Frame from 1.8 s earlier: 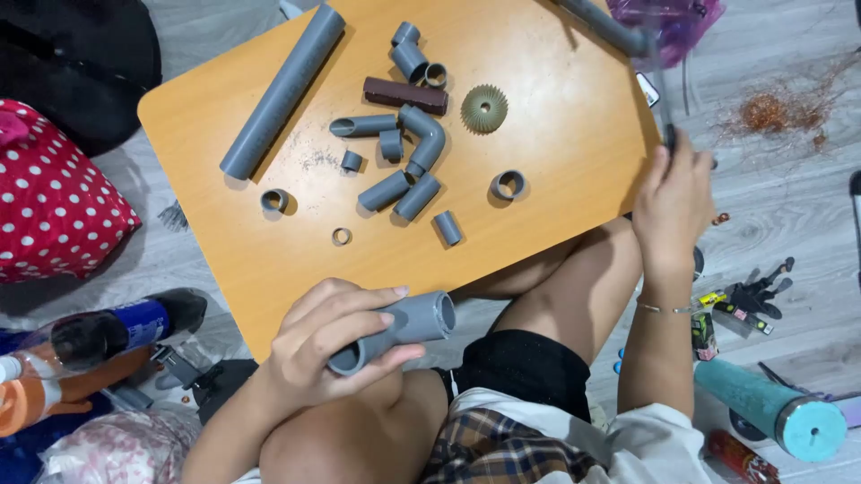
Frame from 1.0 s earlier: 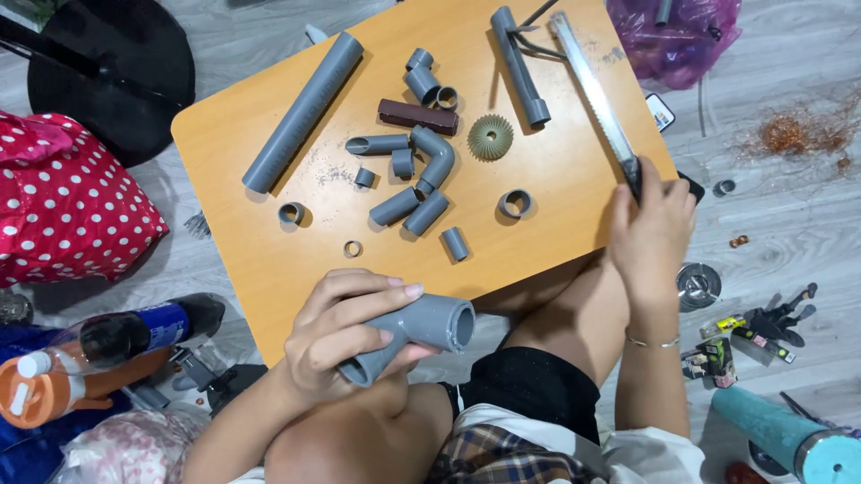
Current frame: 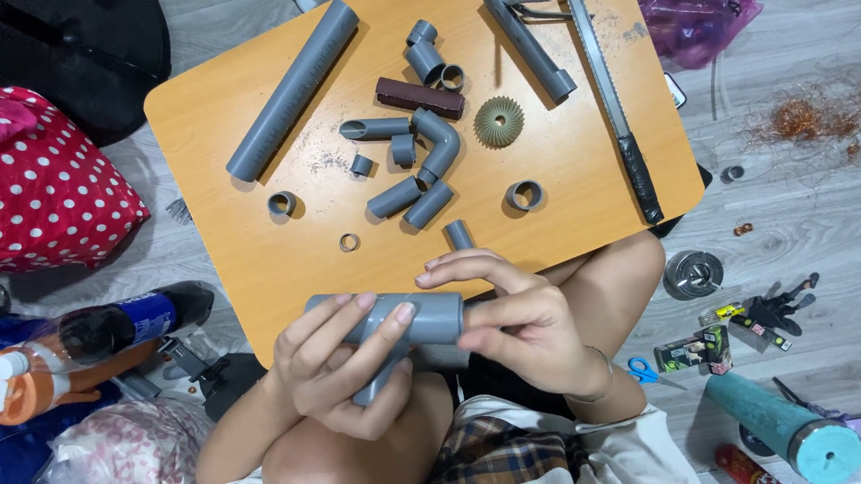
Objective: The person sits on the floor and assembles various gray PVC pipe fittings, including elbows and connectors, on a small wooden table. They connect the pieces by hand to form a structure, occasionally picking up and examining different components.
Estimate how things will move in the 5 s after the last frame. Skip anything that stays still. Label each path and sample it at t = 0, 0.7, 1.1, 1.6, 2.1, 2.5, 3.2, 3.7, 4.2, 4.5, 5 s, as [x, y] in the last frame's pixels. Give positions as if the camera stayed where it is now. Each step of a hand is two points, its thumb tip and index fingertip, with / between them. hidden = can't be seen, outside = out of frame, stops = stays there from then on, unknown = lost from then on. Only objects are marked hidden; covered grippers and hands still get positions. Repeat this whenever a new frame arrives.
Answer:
gray PVC tee fitting: [387, 327] [393, 324] [394, 330] [394, 332] [407, 330] [396, 338] [387, 320] [403, 263] stops
short gray PVC sleeve: hidden hidden hidden hidden [462, 323] [451, 337] [495, 296] [532, 191] [531, 208] [530, 231] [539, 261]
left hand: [406, 340]/[405, 369] [409, 340]/[410, 359] [408, 343]/[412, 368] [412, 345]/[414, 366] [427, 350]/[404, 328] [416, 368]/[392, 316] [408, 348]/[384, 300] [418, 264]/[411, 247] [420, 268]/[411, 246] [420, 269]/[410, 245] [425, 274]/[398, 244]
right hand: [457, 346]/[454, 347] [451, 358]/[455, 336] [445, 358]/[448, 361] [437, 354]/[439, 353] [452, 353]/[452, 344] [453, 362]/[460, 361] [512, 326]/[505, 315] [530, 205]/[532, 175] [522, 208]/[531, 186] [516, 214]/[524, 191] [518, 226]/[531, 202]

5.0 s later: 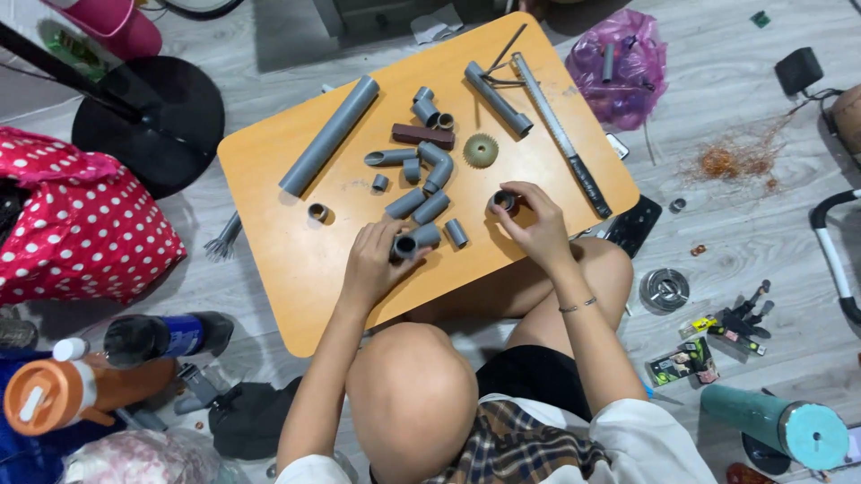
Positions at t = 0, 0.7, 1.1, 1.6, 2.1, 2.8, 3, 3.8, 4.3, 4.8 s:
short gray PVC sleeve: [504, 200] [483, 180] stops
short narrow gray pipe: [456, 233] [475, 235] [548, 196] [524, 195] [497, 190] [488, 190] stops
small gray PVC collar: [381, 181] [381, 181] [381, 181] [381, 181] [381, 181] [382, 171] [461, 150] [494, 184] stops
right hand: [496, 209]/[502, 188] [474, 243]/[477, 229] [545, 205]/[549, 185] [525, 209]/[518, 186] [502, 206]/[491, 177] [395, 184]/[369, 163] [465, 164]/[458, 141] [497, 200]/[487, 173] [496, 207]/[483, 180] [493, 207]/[484, 183]

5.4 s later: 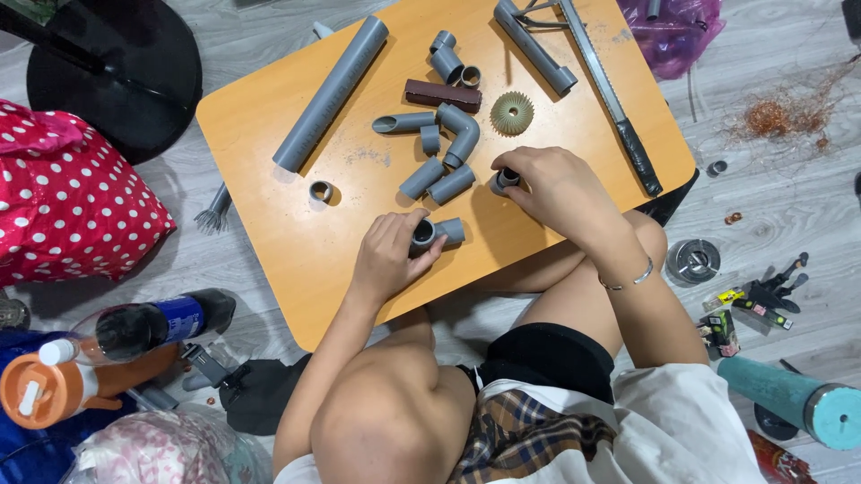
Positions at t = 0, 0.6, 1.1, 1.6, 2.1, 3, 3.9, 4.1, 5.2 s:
gray PVC tee fitting: [428, 235] [418, 215] stops
short narrow gray pipe: [506, 177] [504, 178] [505, 183] [564, 169] [553, 175] [516, 174] stops
small gray PVC collar: [510, 175] [508, 175] [510, 179] [584, 171] [574, 174] [527, 170] stops
gray PVC ring: [320, 192] [320, 192] [331, 179] [513, 183] [512, 179] [504, 177] stops
left hand: [441, 237]/[426, 210] [399, 214]/[371, 187] [345, 189]/[333, 164] [510, 197]/[522, 154] [506, 197]/[520, 151] [345, 166]/[350, 152] [324, 173]/[326, 156] stops
right hand: [513, 194]/[499, 167] [510, 195]/[497, 166] [509, 200]/[497, 173] [564, 185]/[560, 157] [561, 186]/[555, 161] [523, 185]/[512, 162] [517, 185]/[506, 159] [517, 188]/[508, 161] [520, 188]/[512, 167]

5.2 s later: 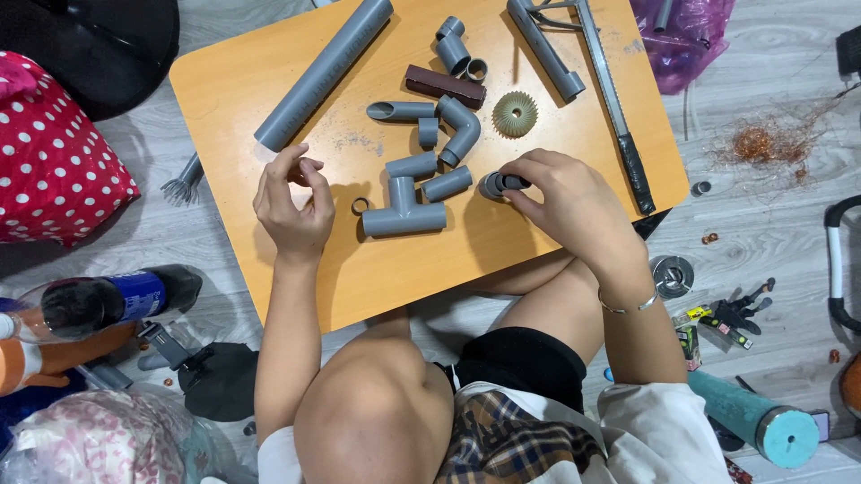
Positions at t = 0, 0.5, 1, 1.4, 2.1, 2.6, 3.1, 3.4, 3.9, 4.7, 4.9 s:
short narrow gray pipe: [503, 183] [499, 184] [498, 182] [497, 183] [487, 192] stops
small gray PVC collar: [514, 180] [505, 182] [502, 179] [500, 182] [492, 192] hidden hidden hidden hidden hidden hidden
thin small PVC ring: [359, 206] [359, 206] [359, 206] [359, 206] [355, 212] [482, 200] [501, 190] [499, 189] stops
left hand: [303, 160]/[305, 144] [303, 159]/[307, 145] [302, 160]/[308, 145] [303, 159]/[309, 144] [348, 231]/[364, 200] [474, 214]/[483, 193] [490, 195]/[499, 182] [489, 199]/[500, 181] [486, 198]/[503, 176] [418, 171]/[419, 142] [412, 175]/[414, 143]
right hand: [510, 197]/[504, 174] [508, 200]/[498, 174] [507, 198]/[496, 174] [503, 200]/[495, 180] [492, 225]/[494, 150] [589, 182]/[576, 179] [594, 178]/[578, 180] [591, 177]/[576, 179] [587, 177]/[572, 177] [487, 225]/[494, 168] [482, 216]/[485, 167]

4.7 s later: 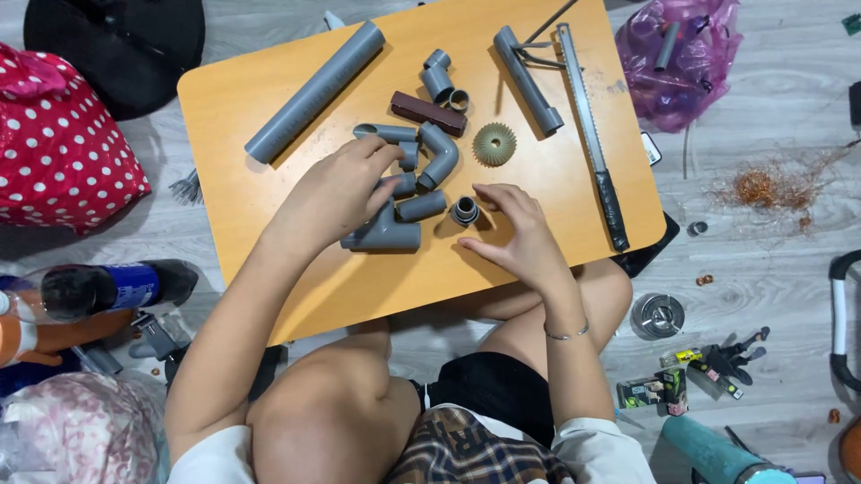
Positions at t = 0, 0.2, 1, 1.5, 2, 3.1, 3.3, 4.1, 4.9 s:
wide gray PVC coupling: [439, 83] [439, 83] [439, 83] [439, 126] [439, 178] [465, 211] stops
short gray PVC cap piece: [437, 60] [437, 60] [437, 60] [444, 53] [416, 35] stops
left hand: [392, 183]/[397, 155] [386, 186]/[392, 156] [388, 237]/[376, 201] [451, 92]/[451, 79] [441, 204]/[436, 158] [455, 233]/[462, 191] [456, 235]/[463, 198] [463, 233]/[469, 196] [401, 173]/[412, 140]

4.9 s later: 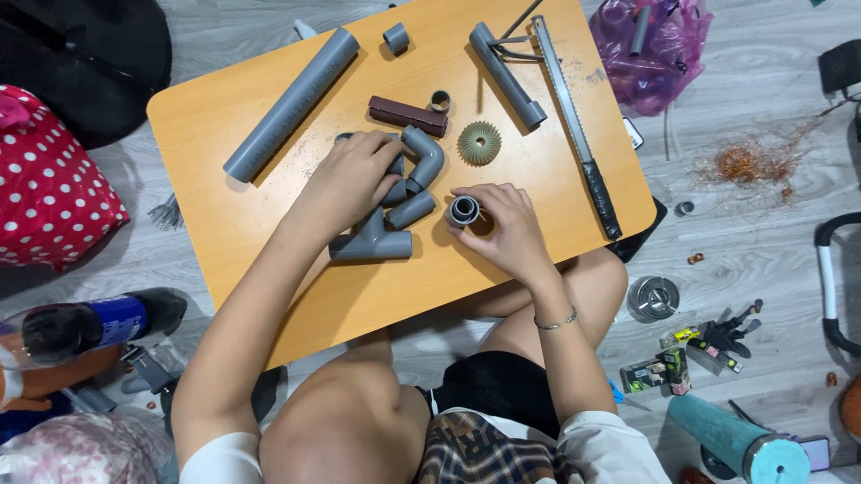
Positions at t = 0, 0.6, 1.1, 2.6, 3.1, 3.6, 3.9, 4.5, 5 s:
gray PVC tee fitting: [371, 242] [371, 242] [371, 242] [371, 242] [371, 242] [350, 246] [349, 242] [348, 231] [348, 231]
wide gray PVC ring: [396, 161] [459, 207] [465, 209] [462, 211] [463, 209] [463, 209] [463, 209] [463, 209] hidden
short gray PVC pipe: [393, 192] [393, 192] [393, 192] [393, 192] [380, 193] [359, 194] [370, 177] stops
gray pipe with slanted cut end: [366, 137] [366, 137] [366, 137] [366, 137] [366, 137] [366, 137] [366, 137] [375, 151] [465, 207]
left hand: [393, 178]/[401, 145] [457, 227]/[467, 182] [470, 229]/[478, 187] [467, 243]/[468, 176] [375, 210]/[382, 184] [355, 220]/[360, 188] [380, 224]/[392, 196] [370, 167]/[371, 137] [463, 222]/[468, 196]
right hand: [451, 233]/[453, 194] [454, 237]/[460, 203] [452, 237]/[462, 205] [439, 249]/[460, 205] [442, 236]/[443, 198] [445, 233]/[444, 198] [446, 233]/[444, 199] [445, 233]/[445, 202] [448, 239]/[459, 213]

